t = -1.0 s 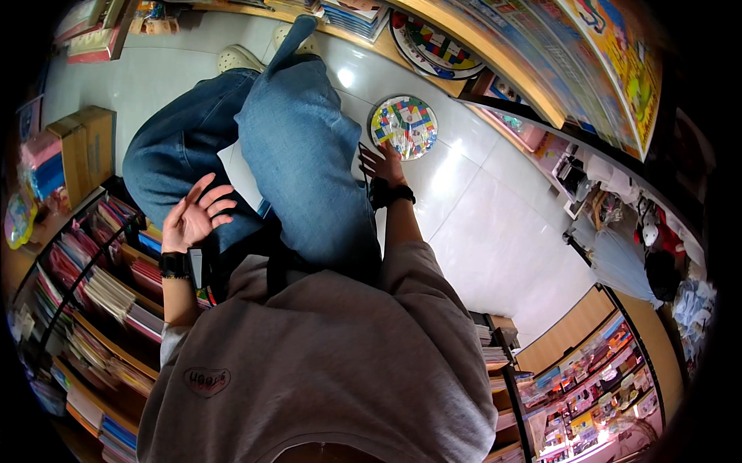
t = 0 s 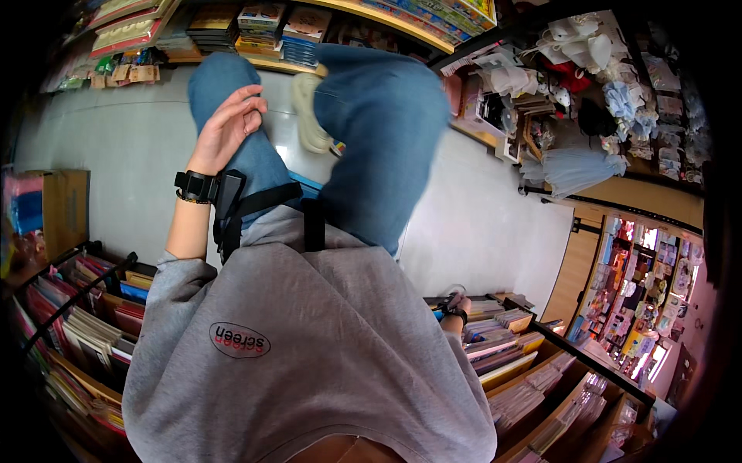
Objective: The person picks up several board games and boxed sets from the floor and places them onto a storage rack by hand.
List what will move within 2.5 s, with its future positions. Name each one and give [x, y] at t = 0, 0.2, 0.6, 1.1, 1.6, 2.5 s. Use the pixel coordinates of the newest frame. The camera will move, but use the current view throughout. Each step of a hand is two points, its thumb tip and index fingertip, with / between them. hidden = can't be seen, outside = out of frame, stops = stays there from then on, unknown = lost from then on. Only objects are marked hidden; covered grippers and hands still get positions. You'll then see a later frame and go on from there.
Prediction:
left hand: [245, 101]/[264, 90] [233, 108]/[250, 101] [268, 151]/[278, 154] [375, 122]/[380, 130] [425, 168]/[425, 175] [396, 128]/[403, 141]
right hand: [460, 291]/[458, 289] [461, 230]/[461, 224] [463, 120]/[459, 121] [440, 169]/[434, 162] [429, 200]/[431, 194] [421, 243]/[418, 236]

